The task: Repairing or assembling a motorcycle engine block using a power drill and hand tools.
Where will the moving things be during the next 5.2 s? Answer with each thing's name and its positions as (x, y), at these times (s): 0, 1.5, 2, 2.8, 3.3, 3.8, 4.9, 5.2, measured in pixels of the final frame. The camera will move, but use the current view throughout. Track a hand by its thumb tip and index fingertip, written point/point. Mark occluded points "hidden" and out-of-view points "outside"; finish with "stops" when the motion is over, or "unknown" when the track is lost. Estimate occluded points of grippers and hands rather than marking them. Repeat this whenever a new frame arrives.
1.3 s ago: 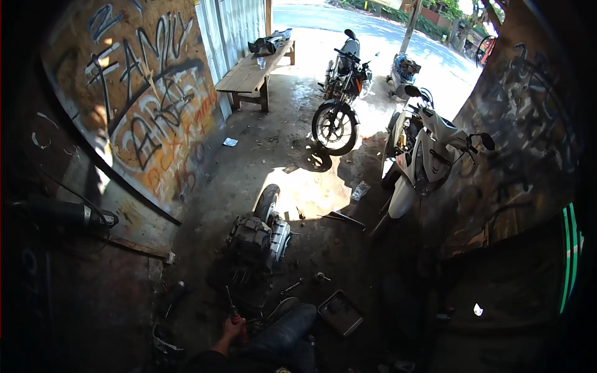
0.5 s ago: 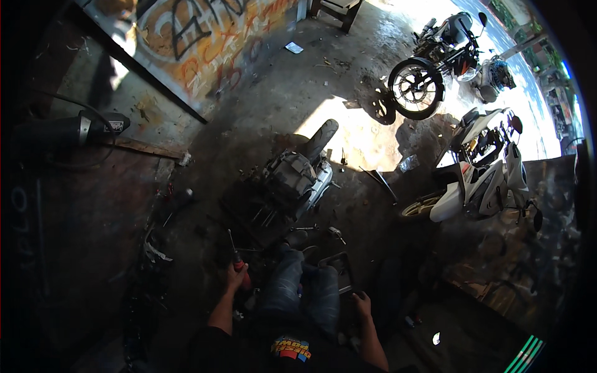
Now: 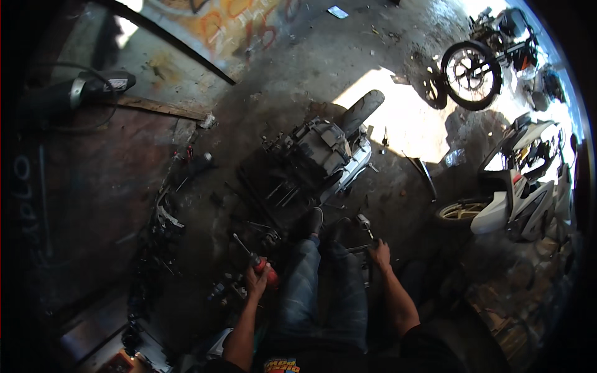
red power drill: (264, 270) (260, 244) (255, 249) (285, 236) (329, 235) (322, 228) (318, 223) (316, 223)
spray can: (363, 222) (383, 214) (380, 218) (374, 225) stops
left hand: (267, 265)/(262, 261) (250, 238)/(248, 236) (241, 242)/(241, 239) (278, 234)/(271, 227) (335, 235)/(327, 228) (321, 224)/(321, 219) (322, 221)/(314, 214) (318, 220)/(310, 213)
right hand: (366, 249)/(377, 239) (385, 225)/(390, 212) (329, 244)/(330, 239) (301, 249)/(295, 219) (328, 248)/(327, 225) (320, 240)/(323, 219) (318, 233)/(316, 220) (316, 233)/(315, 221)

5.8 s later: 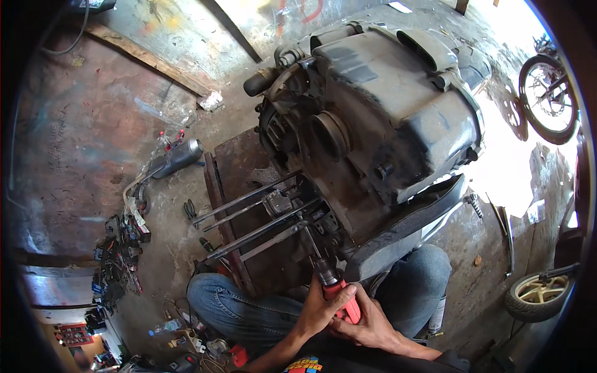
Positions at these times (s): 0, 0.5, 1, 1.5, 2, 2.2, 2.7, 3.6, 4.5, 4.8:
red power drill: (340, 295) (340, 294) (339, 295) (339, 296) (337, 298) (333, 298) (333, 301) (326, 296) (328, 297) (327, 304)
left hand: (351, 289)/(337, 269) (352, 287)/(338, 266) (347, 282)/(335, 270) (345, 282)/(334, 268) (206, 212)/(198, 200) (231, 204)/(229, 161) (269, 219)/(250, 197) (257, 220)/(251, 210) (266, 215)/(249, 190) (268, 218)/(249, 193)
right hand: (331, 323)/(339, 297) (331, 322)/(339, 295) (331, 321)/(340, 287) (330, 321)/(341, 284) (327, 319)/(337, 287) (325, 321)/(333, 291) (324, 321)/(332, 288) (310, 315)/(319, 291) (314, 317)/(323, 287) (316, 324)/(322, 296)

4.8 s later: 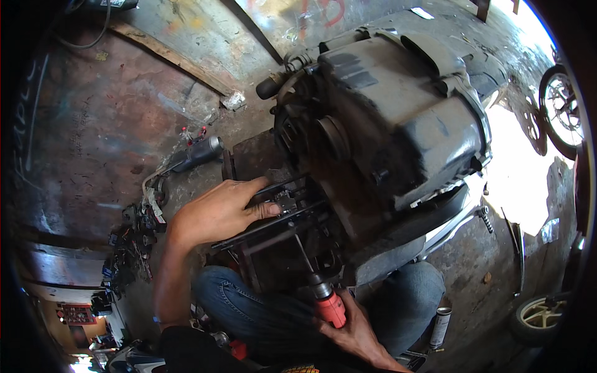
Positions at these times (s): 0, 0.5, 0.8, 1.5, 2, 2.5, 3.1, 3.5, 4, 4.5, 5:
flat grey timing chain guide: (271, 241) (271, 241) (271, 241) (271, 241) (277, 230) (275, 225) stops
left hand: (277, 215)/(262, 191) (272, 256)/(277, 205) (269, 242)/(275, 207) (270, 252)/(274, 215) (271, 242)/(272, 211) (270, 236)/(271, 205) (272, 236)/(272, 206) (274, 234)/(274, 206) (279, 234)/(276, 205) (278, 230)/(276, 203) (277, 226)/(276, 202)
right hand: (315, 325)/(326, 298) (319, 309)/(330, 298) (316, 305)/(327, 299) (311, 311)/(324, 299) stops

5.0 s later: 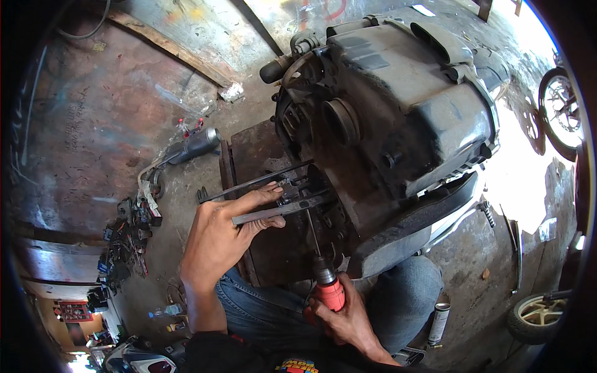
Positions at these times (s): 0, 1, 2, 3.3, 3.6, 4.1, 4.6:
red power drill: (329, 293) (332, 292) (358, 283) (353, 286) stops
flat grey timing chain guide: (275, 211) (278, 209) (297, 195) (288, 202) stops
left hand: (278, 216)/(277, 191) (282, 219)/(278, 191) (293, 209)/(286, 192) (291, 214)/(287, 194) (288, 211)/(283, 192) stops
right hand: (311, 304)/(324, 290) (315, 300)/(327, 283) (340, 296)/(354, 293) (337, 301)/(343, 300) (336, 302)/(342, 296) stops

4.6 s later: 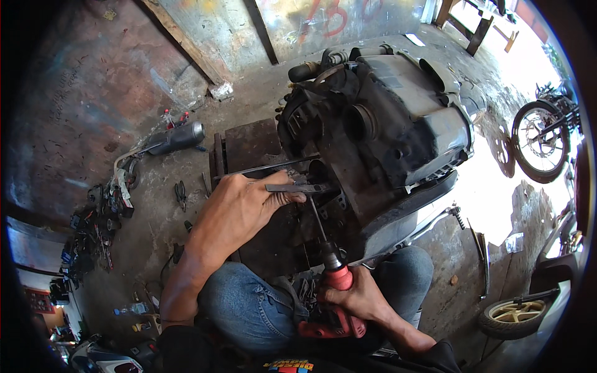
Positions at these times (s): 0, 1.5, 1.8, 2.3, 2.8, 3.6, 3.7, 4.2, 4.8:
red power drill: (338, 280) (336, 281) (335, 281) (333, 282) (331, 282) (326, 284) (324, 285) (314, 285) (312, 292)
flat grey timing chain guide: (294, 188) (293, 188) (292, 188) (290, 188) (290, 188) (284, 190) (282, 190) (261, 185) (244, 191)
left hand: (291, 197)/(288, 178) (294, 195)/(291, 179) (292, 194)/(288, 182) (294, 194)/(290, 184) (293, 194)/(293, 183) (292, 195)/(290, 182) (288, 195)/(286, 181) (270, 189)/(266, 177) (260, 189)/(237, 176)
right hand: (323, 293)/(327, 289) (321, 296)/(326, 292) (322, 295)/(325, 291) (319, 297)/(324, 290) (316, 296)/(322, 288) (311, 300)/(318, 284) (309, 300)/(316, 284) (305, 302)/(311, 286) (309, 305)/(311, 286)

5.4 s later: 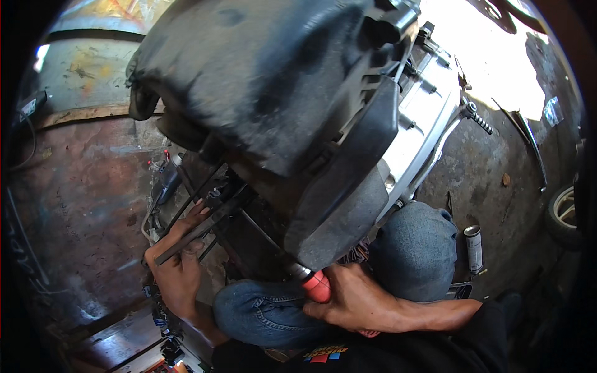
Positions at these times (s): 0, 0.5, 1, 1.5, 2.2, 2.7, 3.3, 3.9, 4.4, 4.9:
flat grey timing chain guide: (194, 234) (195, 227) (195, 224) (196, 223) (196, 224) (195, 224) (196, 226) (196, 225) stops
left hand: (197, 233)/(193, 218) (201, 226)/(197, 207) (203, 222)/(197, 202) (205, 221)/(198, 200) (205, 221)/(199, 201) (206, 221)/(199, 202) (210, 224)/(202, 207) (205, 221)/(201, 201) (206, 219)/(201, 202) (207, 220)/(203, 206)
right hand: (307, 307)/(314, 280) (307, 307)/(310, 275) stops

